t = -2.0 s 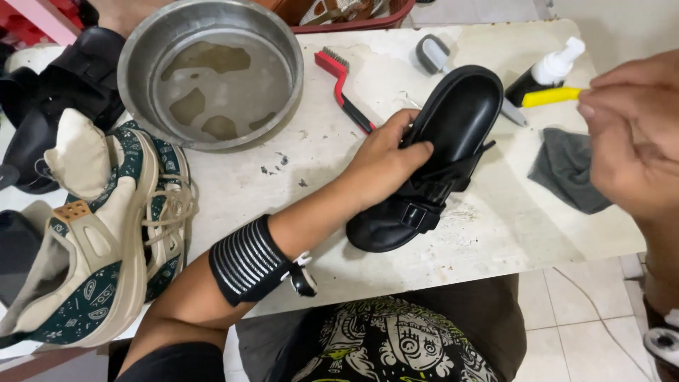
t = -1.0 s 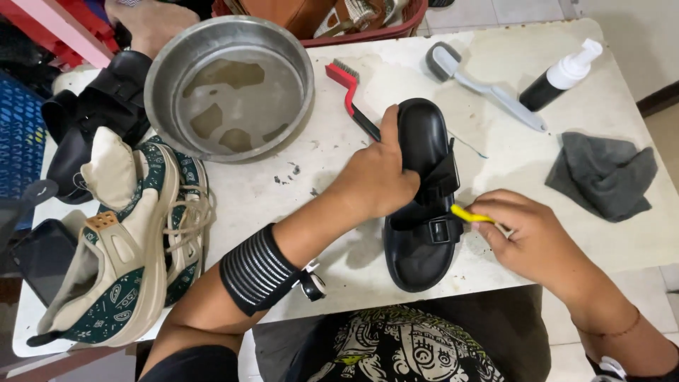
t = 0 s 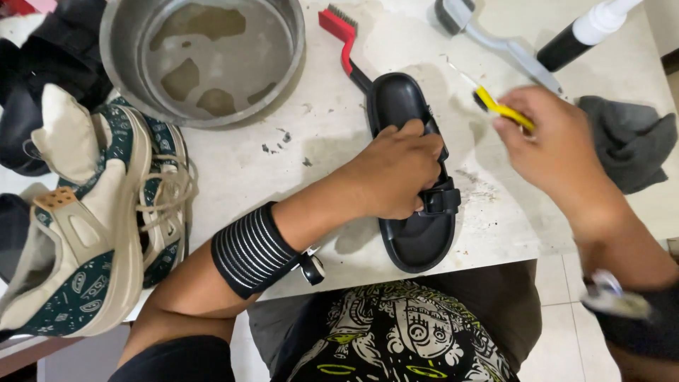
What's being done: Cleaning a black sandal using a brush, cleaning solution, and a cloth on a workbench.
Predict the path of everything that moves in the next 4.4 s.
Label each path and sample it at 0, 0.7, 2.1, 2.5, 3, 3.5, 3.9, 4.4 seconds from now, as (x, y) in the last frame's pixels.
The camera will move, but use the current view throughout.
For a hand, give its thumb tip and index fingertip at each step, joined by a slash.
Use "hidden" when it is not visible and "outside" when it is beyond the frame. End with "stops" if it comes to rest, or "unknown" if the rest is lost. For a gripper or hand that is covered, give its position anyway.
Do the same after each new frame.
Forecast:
black buckled sandal: (412, 173) (409, 167) (408, 165) (412, 169) (412, 172) (413, 166) (414, 159) (415, 159)
small yellow brush: (522, 120) (495, 211) (485, 210) (514, 158) (496, 145) stops
grey long-handled sponge brush: (499, 50) (499, 50) (499, 50) (499, 50) (497, 40) (564, 68) (581, 172) (515, 203)
left hand: (417, 205)/(412, 193) (410, 200)/(415, 193) (406, 188)/(414, 188) (418, 208)/(426, 188) (418, 210)/(421, 193) (409, 194)/(421, 183) (412, 190)/(421, 177) (420, 196)/(426, 179)
right hand: (498, 124)/(499, 108) (475, 228)/(452, 227) (472, 222)/(447, 225) (501, 157)/(500, 153) (521, 74)/(501, 36) (554, 61)/(559, 33) (630, 199)/(610, 170) (482, 210)/(482, 195)

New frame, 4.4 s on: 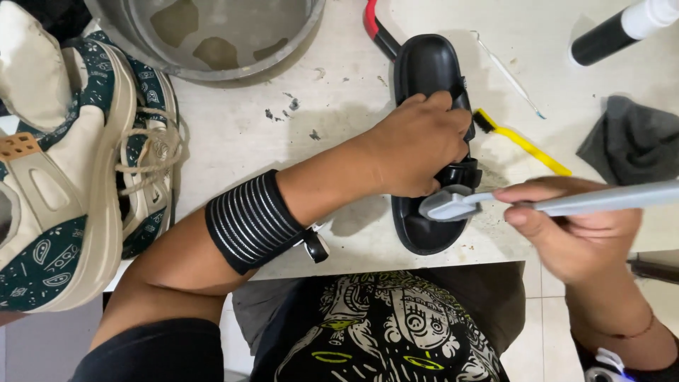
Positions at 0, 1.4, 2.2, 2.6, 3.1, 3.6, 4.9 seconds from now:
grey long-handled sponge brush: (552, 204) (534, 181) (540, 182) (543, 173) (530, 183) (537, 188) (543, 191)
right hand: (506, 207)/(506, 191) (628, 129)/(584, 184) (592, 127)/(556, 183) (619, 119)/(576, 171) (587, 130)/(559, 183) (604, 135)/(562, 183) (610, 143)/(570, 193)

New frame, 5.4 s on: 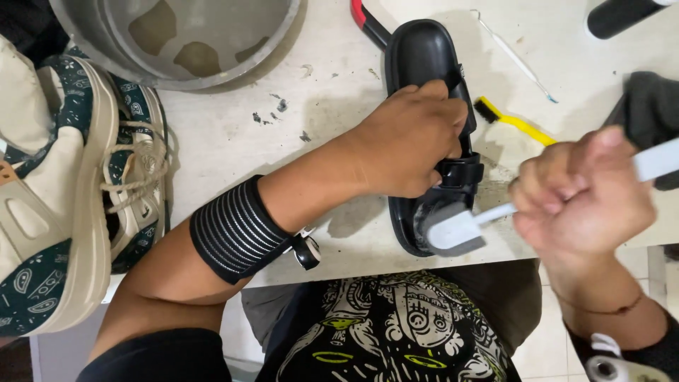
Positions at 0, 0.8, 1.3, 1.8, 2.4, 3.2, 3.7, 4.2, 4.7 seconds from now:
grey long-handled sponge brush: (552, 196) (623, 65) (507, 140) (507, 140) (507, 140) (507, 140) (507, 140) (503, 144) (570, 190)
dark grey cloth: (647, 115) (647, 115) (677, 122) (637, 177) (469, 185) (563, 219) (634, 95) stops
left hand: (438, 182)/(452, 160) (434, 182)/(454, 159) (436, 178)/(455, 160) (437, 181)/(450, 159) (422, 157)/(447, 164) (435, 184)/(454, 156) stops
right hand: (600, 130)/(583, 185) (552, 65)/(556, 55) (639, 154)/(662, 97) (655, 207)/(651, 188) (473, 240)/(441, 226) (654, 217)/(612, 200) (651, 92)/outside (494, 149)/(506, 138) (631, 188)/(663, 187)

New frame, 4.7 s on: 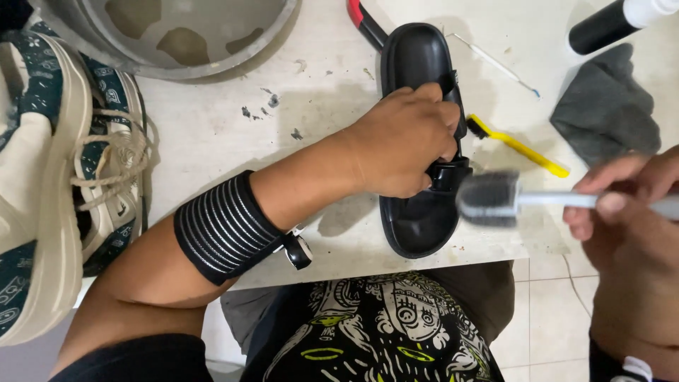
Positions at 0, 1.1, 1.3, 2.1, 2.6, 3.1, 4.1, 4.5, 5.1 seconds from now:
grey long-handled sponge brush: (573, 201) (637, 202) (641, 206) outside (639, 227) (554, 252) (520, 248) (599, 202) outside
left hand: (423, 187)/(439, 164) (410, 195)/(452, 220) (420, 198)/(428, 222) (415, 192)/(439, 170) (423, 187)/(422, 172) (420, 184)/(419, 169) (421, 189)/(422, 167) (434, 148)/(448, 118) (409, 192)/(452, 126)
right hand: (613, 198)/(640, 197) (646, 198)/(665, 218) (642, 202)/(654, 213) outside (666, 215)/outside (581, 272)/(566, 245) (484, 210)/(515, 228) (645, 189)/(614, 211) (635, 190)/(670, 211)

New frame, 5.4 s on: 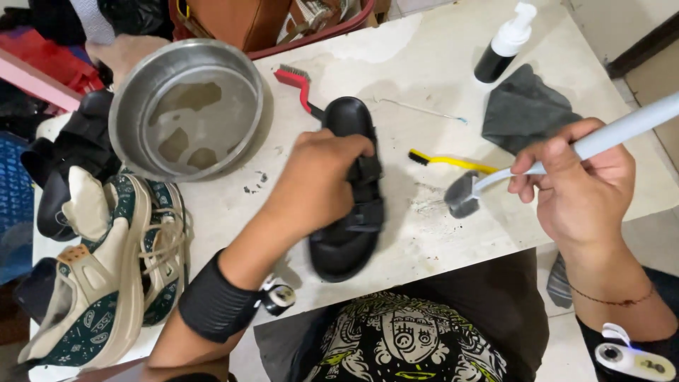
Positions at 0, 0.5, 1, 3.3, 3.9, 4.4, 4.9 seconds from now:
black buckled sandal: (348, 191) (352, 231) (366, 236) (350, 244) (335, 243) (341, 245) (344, 244)
grey long-handled sponge brush: (557, 161) (553, 139) (501, 204) hidden (353, 245) (404, 249) (392, 249)
left hand: (330, 187)/(368, 164) (347, 211)/(365, 216) (336, 239)/(319, 207) (311, 267)/(306, 249) (296, 277)/(271, 198) stops
right hand: (550, 142)/(554, 148) (530, 130)/(535, 135) (519, 175)/(549, 177) unknown

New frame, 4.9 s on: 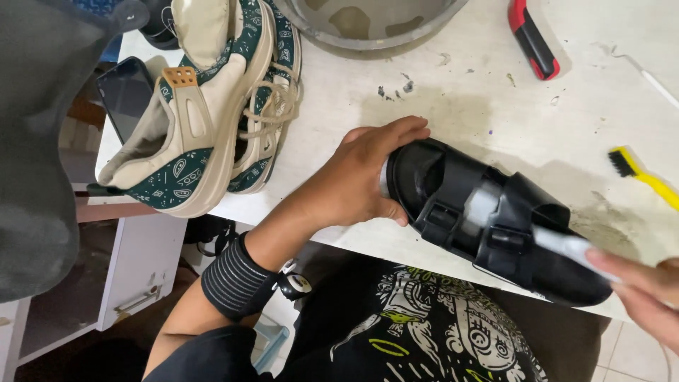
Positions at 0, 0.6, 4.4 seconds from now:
grey long-handled sponge brush: (538, 252) (524, 246) outside

